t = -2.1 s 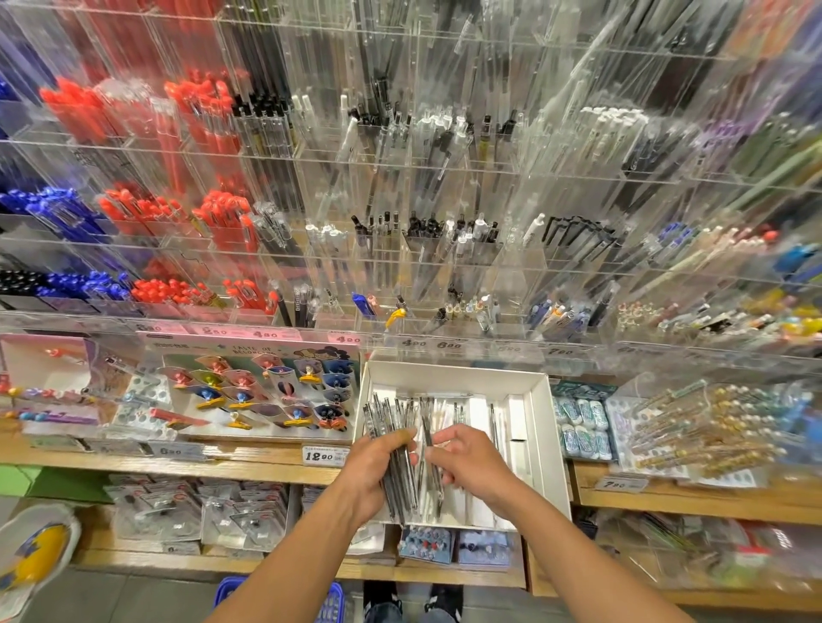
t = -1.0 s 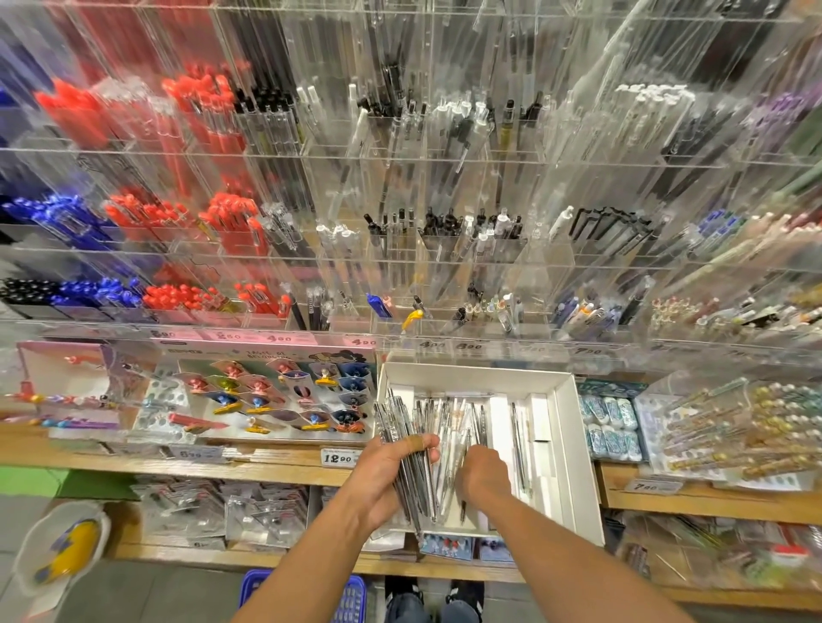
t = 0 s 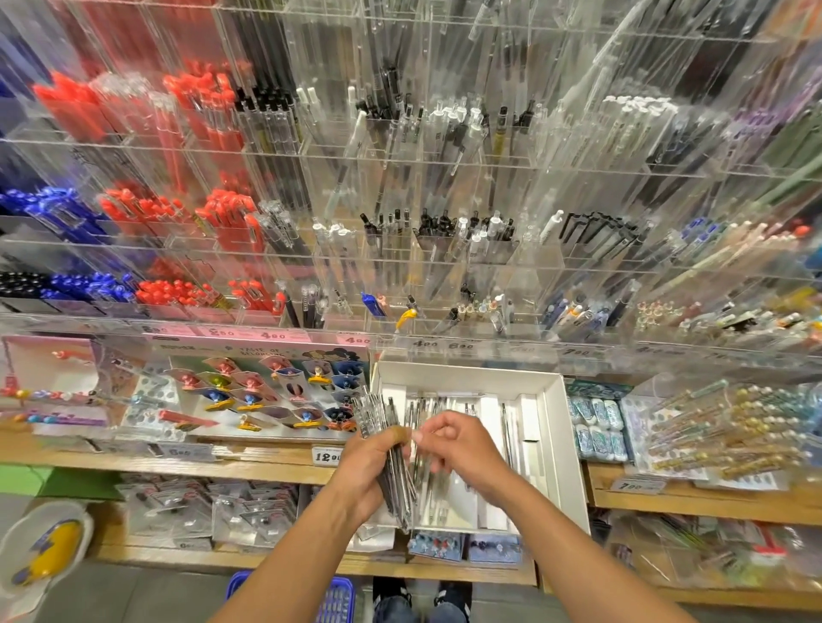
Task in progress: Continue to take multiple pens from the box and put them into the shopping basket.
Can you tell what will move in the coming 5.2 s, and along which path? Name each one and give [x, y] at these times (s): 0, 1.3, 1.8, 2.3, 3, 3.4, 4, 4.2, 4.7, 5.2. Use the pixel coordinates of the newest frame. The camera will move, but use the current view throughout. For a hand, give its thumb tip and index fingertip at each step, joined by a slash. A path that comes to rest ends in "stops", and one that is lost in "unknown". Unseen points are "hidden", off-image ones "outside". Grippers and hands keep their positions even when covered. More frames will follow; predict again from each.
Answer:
bunch of grey pens: [394, 462] [382, 466] [398, 475] [387, 482] [391, 480] [387, 489] [339, 528] [304, 575] outside outside
single dark pen: hidden hidden hidden [467, 455] [472, 476] [475, 473] [452, 459] [409, 475] outside outside
left hand: [410, 438]/[413, 441] [408, 430]/[407, 440] [418, 449]/[419, 447] [410, 458]/[400, 455] [410, 456]/[399, 453] [403, 457]/[405, 456] [361, 494]/[364, 489] [322, 532]/[331, 524] outside outside
right hand: [411, 438]/[419, 438] [398, 445]/[406, 447] [452, 431]/[448, 432] [480, 428]/[471, 401] [470, 449]/[473, 431] [476, 463]/[478, 466] [426, 433]/[437, 439] [378, 456]/[389, 457] outside outside

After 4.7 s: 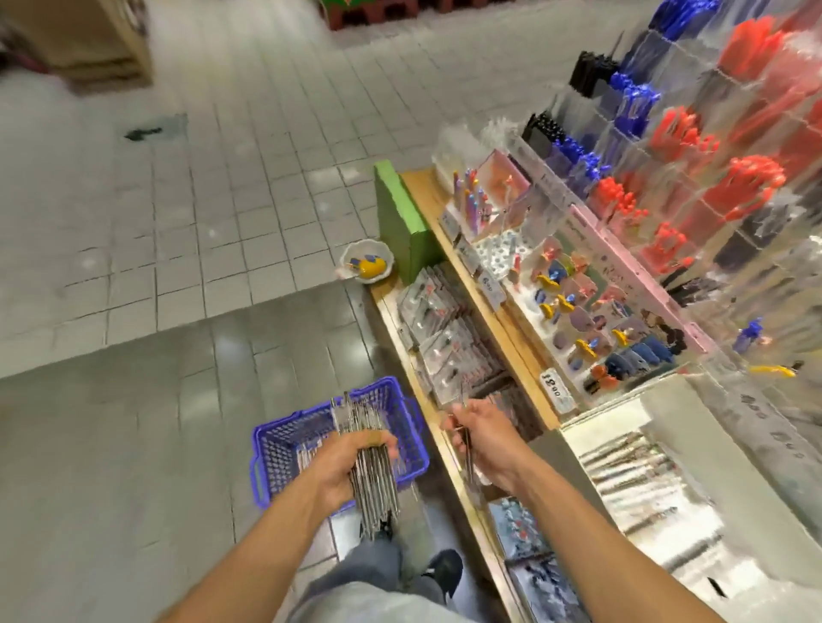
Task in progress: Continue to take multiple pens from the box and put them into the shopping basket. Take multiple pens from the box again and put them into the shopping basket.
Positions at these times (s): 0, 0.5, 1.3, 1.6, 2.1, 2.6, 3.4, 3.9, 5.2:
bunch of grey pens: [367, 466] [286, 462] [342, 453] [365, 443] [371, 440] [375, 439] [377, 438] [375, 437] hidden
single dark pen: [467, 450] [384, 433] [379, 439] [386, 438] hidden hidden hidden hidden hidden
left hand: [387, 444]/[394, 446] [309, 445]/[309, 445] [351, 440]/[345, 447] [369, 434]/[360, 437] [374, 433]/[366, 439] [375, 437]/[356, 438] [378, 443]/[364, 435] [361, 445]/[361, 446] [459, 378]/[465, 384]
right hand: [451, 408]/[447, 413] [374, 423]/[364, 416] [377, 434]/[374, 430] [383, 435]/[385, 431] [387, 437]/[390, 428] [382, 440]/[389, 430] [380, 442]/[388, 424] [381, 438]/[389, 439] [582, 430]/[551, 418]

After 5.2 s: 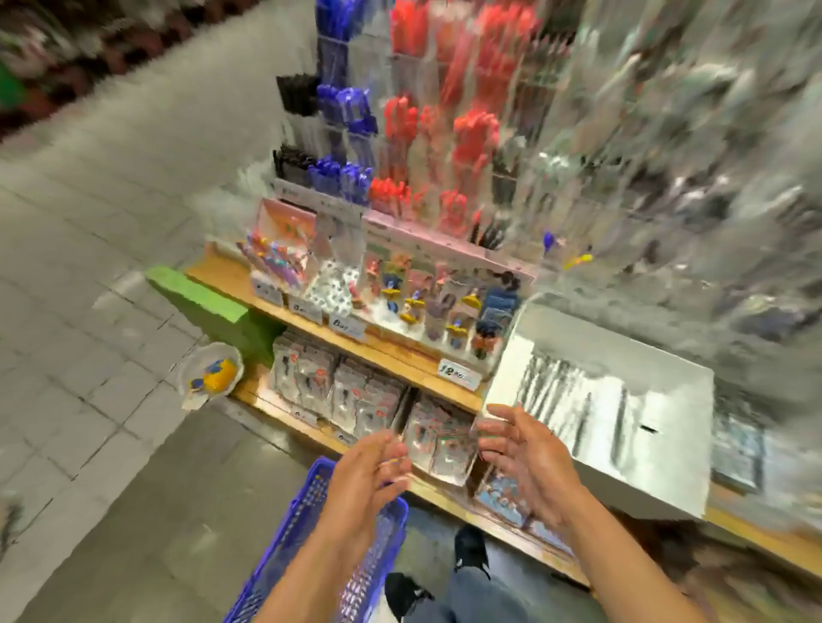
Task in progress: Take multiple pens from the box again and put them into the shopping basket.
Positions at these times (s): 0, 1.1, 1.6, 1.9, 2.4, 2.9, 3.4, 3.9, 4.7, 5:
bunch of grey pens: hidden hidden hidden [560, 401] [527, 390] [519, 392] [515, 394] [551, 382] [511, 388] [511, 387]
left hand: [387, 440]/[395, 439] [551, 378]/[560, 380] [549, 377]/[561, 378] [562, 370]/[576, 375] [528, 374]/[549, 376] [523, 372]/[538, 377] [522, 374]/[537, 379] [576, 368]/[567, 378] [525, 374]/[530, 379] [524, 373]/[532, 378]
right hand: [514, 407]/[485, 415] [607, 418]/[597, 409] [603, 404]/[605, 399] [584, 369]/[582, 365] [564, 372]/[554, 360] [552, 385]/[548, 387] [566, 367]/[569, 367] [579, 342]/[577, 336] [574, 391]/[566, 387] [571, 393]/[570, 391]

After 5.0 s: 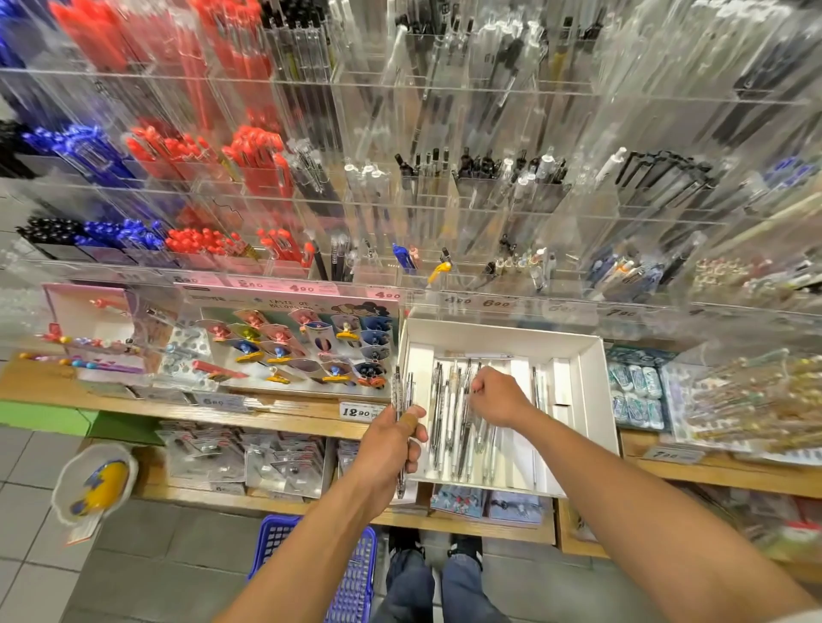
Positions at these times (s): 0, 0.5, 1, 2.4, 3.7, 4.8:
bunch of grey pens: [402, 432] [425, 412] [417, 416] [417, 427] [417, 429] [421, 423]
left hand: [411, 412]/[423, 411] [462, 392]/[434, 382] [435, 391]/[439, 404] [456, 411]/[433, 406] [444, 413]/[433, 415] [457, 411]/[442, 409]
right hand: [475, 394]/[474, 391] [470, 364]/[470, 358] [478, 370]/[474, 362] [483, 369]/[481, 370] [465, 388]/[476, 393] [481, 374]/[473, 379]

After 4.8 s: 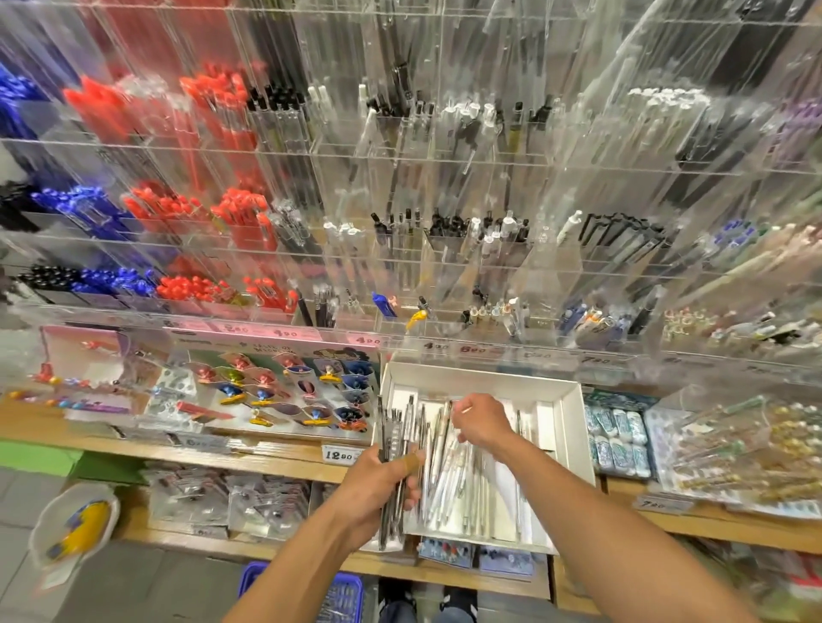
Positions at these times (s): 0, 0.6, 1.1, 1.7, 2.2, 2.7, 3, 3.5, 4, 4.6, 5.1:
bunch of grey pens: [394, 470] [381, 469] [382, 473] [382, 478] [375, 481] [369, 475] [372, 477] [352, 480] [350, 479] [364, 473] [371, 479]
left hand: [429, 458]/[417, 456] [409, 455]/[404, 454] [416, 454]/[404, 458] [415, 472]/[407, 466] [407, 473]/[387, 470] [411, 458]/[392, 458] [419, 464]/[396, 458] [377, 469]/[377, 465] [377, 467]/[377, 465] [404, 455]/[392, 455] [410, 468]/[399, 465]
right hand: [460, 418]/[452, 423] [458, 429]/[460, 405] [448, 425]/[456, 415] [443, 426]/[436, 427] [440, 431]/[441, 436] [427, 418]/[436, 421] [397, 426]/[400, 422] [430, 419]/[426, 428] [416, 423]/[421, 429] [429, 395]/[426, 393] [444, 411]/[440, 411]

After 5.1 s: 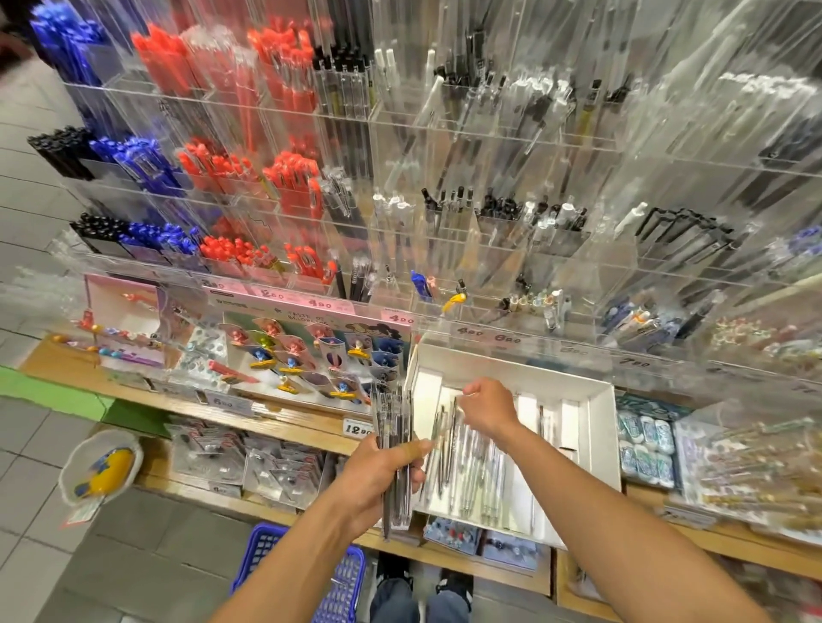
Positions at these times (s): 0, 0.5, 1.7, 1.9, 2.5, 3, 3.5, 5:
bunch of grey pens: [394, 456] [383, 463] [376, 464] [381, 461] [426, 453] [430, 445] [405, 448] [382, 466]
left hand: [435, 450]/[422, 446] [420, 457]/[410, 455] [410, 462]/[401, 453] [417, 460]/[410, 450] [466, 447]/[453, 452] [459, 449]/[463, 446] [430, 450]/[438, 443] [415, 473]/[409, 464]
right hand: [467, 399]/[464, 399] [453, 411]/[460, 422] [450, 448]/[443, 449] [442, 443]/[445, 452] [443, 462]/[454, 464] [552, 432]/[543, 428] [546, 429]/[545, 412] [552, 415]/[543, 410]

